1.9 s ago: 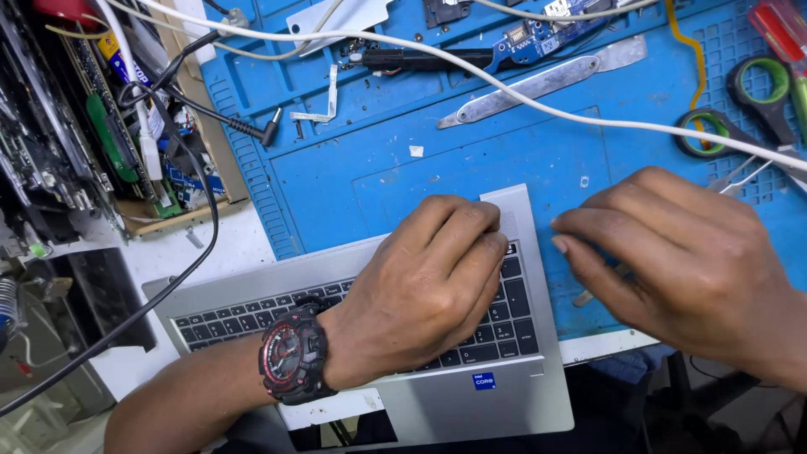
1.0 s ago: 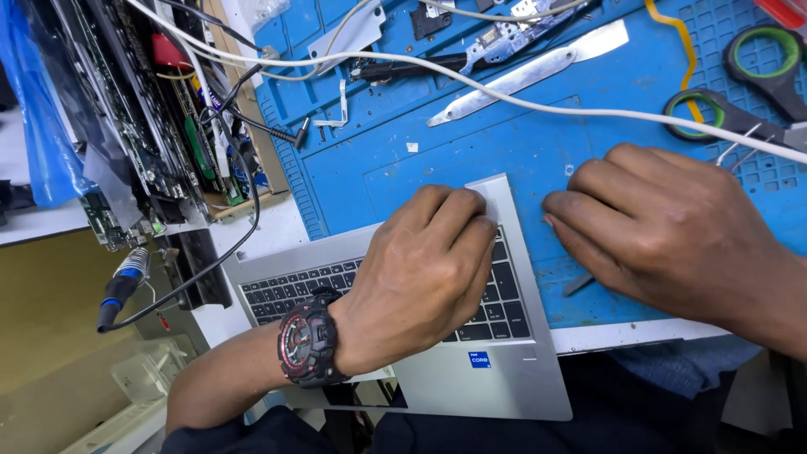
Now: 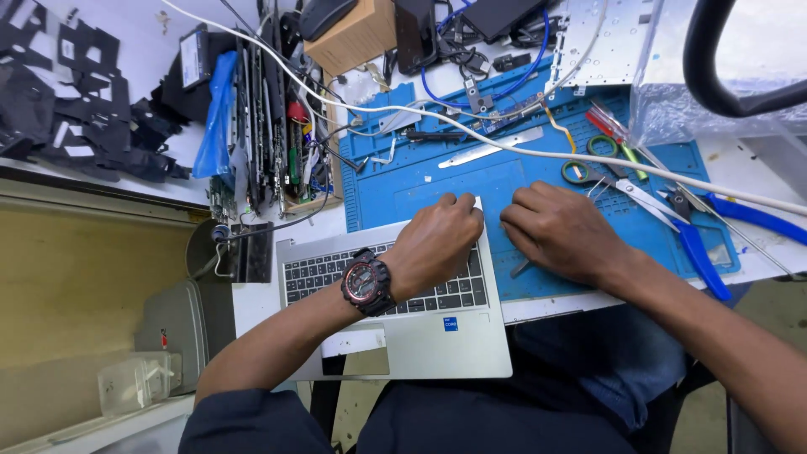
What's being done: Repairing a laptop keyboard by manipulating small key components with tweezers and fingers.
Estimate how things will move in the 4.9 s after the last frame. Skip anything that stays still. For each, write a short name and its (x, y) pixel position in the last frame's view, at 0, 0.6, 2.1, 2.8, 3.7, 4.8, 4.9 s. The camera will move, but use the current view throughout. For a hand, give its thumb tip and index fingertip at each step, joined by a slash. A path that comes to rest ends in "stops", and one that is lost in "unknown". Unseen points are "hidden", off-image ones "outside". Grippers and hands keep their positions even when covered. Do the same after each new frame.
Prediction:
metal tweezers: (552, 245) (552, 245) (552, 245) (524, 241) (560, 265) (516, 286) (562, 344)
left hand: (455, 227)/(461, 240) (453, 229)/(458, 237) (449, 210)/(449, 215) (420, 227)/(424, 227) (419, 228)/(416, 228) (421, 216)/(436, 234) (426, 220)/(434, 230)
right hand: (506, 223)/(510, 224) (501, 219)/(505, 216) (561, 267)/(564, 256) (521, 244)/(519, 240) (534, 266)/(557, 258) (505, 289)/(504, 271) (554, 332)/(534, 332)

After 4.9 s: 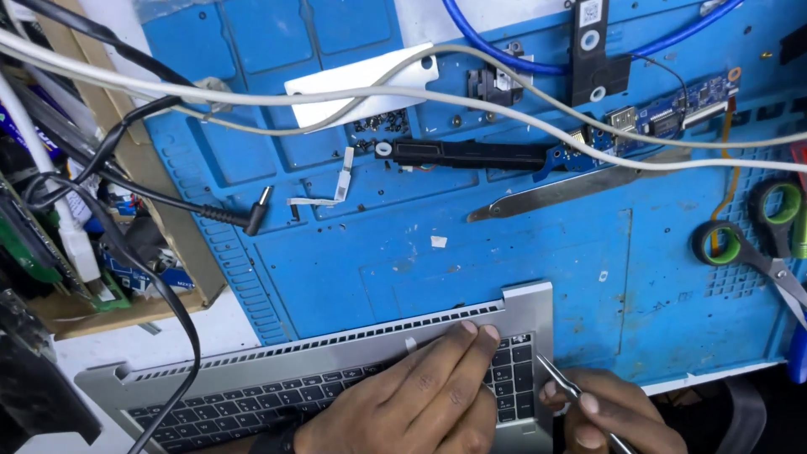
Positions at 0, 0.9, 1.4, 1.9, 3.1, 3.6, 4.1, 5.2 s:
metal tweezers: (593, 411) (580, 409) (578, 408) (533, 406) (510, 400) (507, 403) (516, 394) (525, 408)
left hand: (490, 423)/(480, 394) (519, 428)/(517, 362) (510, 411)/(518, 355) (531, 403)/(511, 354) unknown
right hand: (586, 401)/(548, 385) (578, 419)/(548, 384) (567, 395)/(546, 383) (531, 406)/(516, 397) (494, 403)/(504, 402) (499, 410)/(506, 403) (524, 391)/(507, 391) (526, 408)/(511, 396)

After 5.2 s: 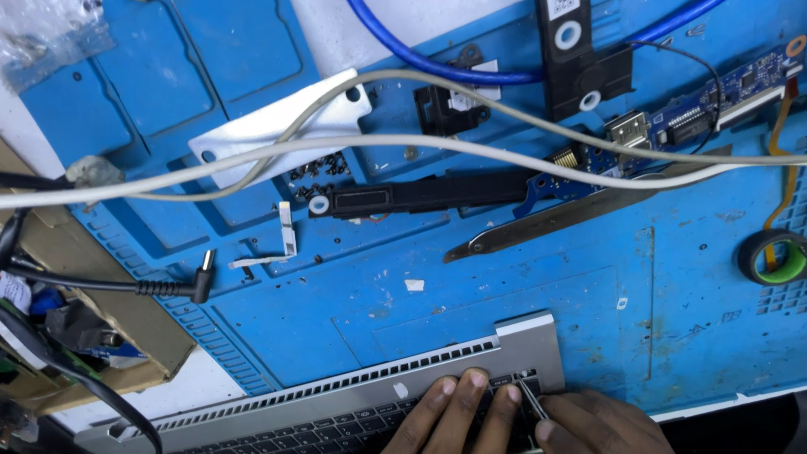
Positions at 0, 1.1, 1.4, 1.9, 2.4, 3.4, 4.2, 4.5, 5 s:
metal tweezers: (543, 419) (550, 418) (539, 420) (547, 420) (549, 421) (586, 418) (577, 416) (581, 413) (585, 416)
left hand: (535, 451)/(513, 389) (533, 452)/(515, 393) (530, 435)/(506, 391) (527, 443)/(510, 391) (528, 445)/(509, 391) outside/(520, 396) outside/(521, 398) outside/(523, 401) outside/(519, 402)
right hand: (543, 422)/(528, 405) (554, 418)/(528, 404) (536, 418)/(523, 418) (549, 420)/(529, 408) (553, 424)/(530, 412) (582, 418)/(562, 409) (563, 402)/(540, 388) (583, 409)/(561, 393) (579, 404)/(554, 402)

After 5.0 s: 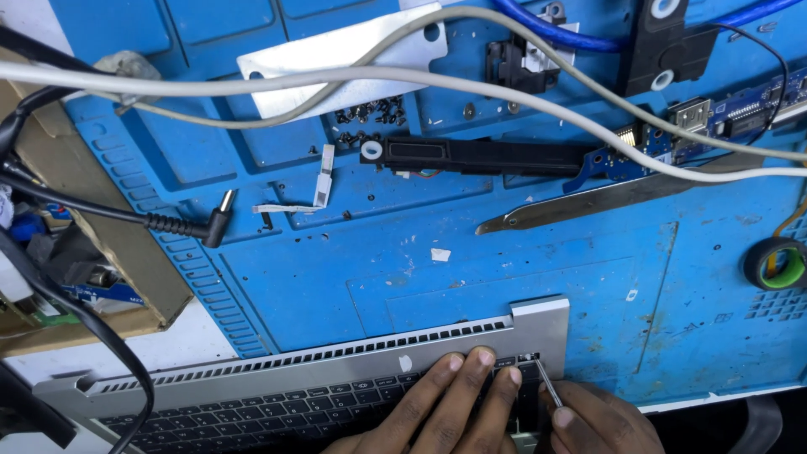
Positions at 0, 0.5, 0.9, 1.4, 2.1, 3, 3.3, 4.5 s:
silver laptop keyboard panel: (322, 424) (308, 448) outside (304, 438) (309, 434) (309, 432) (309, 433) outside
metal tweezers: (561, 407) (573, 447) (550, 443) (563, 399) (567, 400) (565, 402) (569, 403) (635, 451)
left hand: (512, 448)/(519, 383) outside/(478, 444) outside/(471, 446) outside/(497, 395) outside/(506, 386) outside/(506, 384) outside/(506, 385) outside
right hand: (558, 395)/(531, 393) (565, 438)/(553, 403) (544, 432)/(533, 400) (564, 390)/(540, 365) (567, 390)/(546, 366) (562, 389)/(540, 378) (565, 392)/(543, 381) outside/(614, 418)

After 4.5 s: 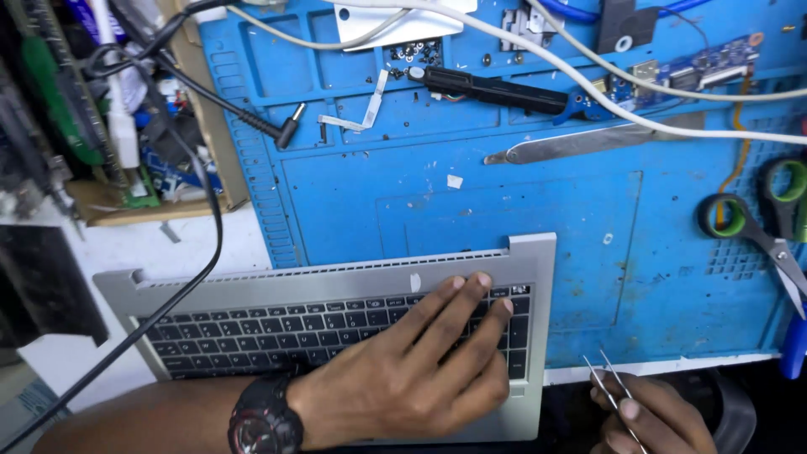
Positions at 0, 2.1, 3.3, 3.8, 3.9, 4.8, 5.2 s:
silver laptop keyboard panel: (340, 356) (350, 396) (341, 396) (316, 390) stops
metal tweezers: (623, 410) hidden (645, 406) (616, 399) (622, 393) (603, 395) (599, 399)
left hand: (501, 374)/(486, 358) (419, 407)/(438, 396) (405, 440)/(430, 387) (398, 433)/(429, 385) (396, 428)/(425, 383) (393, 390)/(422, 373) (395, 391)/(431, 370)

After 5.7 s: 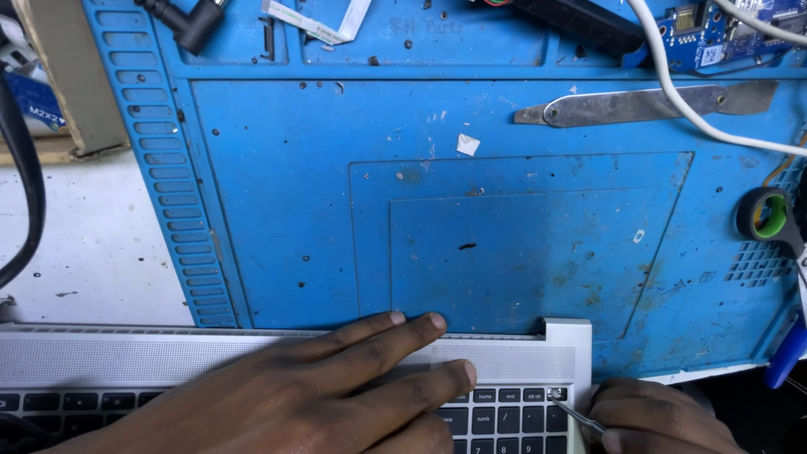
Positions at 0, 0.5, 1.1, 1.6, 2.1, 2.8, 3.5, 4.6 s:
silver laptop keyboard panel: (252, 439) (252, 439) (252, 439) (252, 439) (252, 439) outside (308, 418) (352, 392)
metal tweezers: (603, 433) (608, 433) (635, 437) (655, 442) outside (666, 427) outside outside
left hand: outside/(449, 428) outside/(444, 429) outside/(436, 431) outside/(422, 437) outside/(435, 430) outside outside/(489, 441) (459, 420)/(477, 362)
right hand: outside/(598, 438) outside/(612, 430) outside/(635, 434) (662, 441)/(639, 419) outside (566, 439)/outside (605, 432)/outside (630, 435)/outside

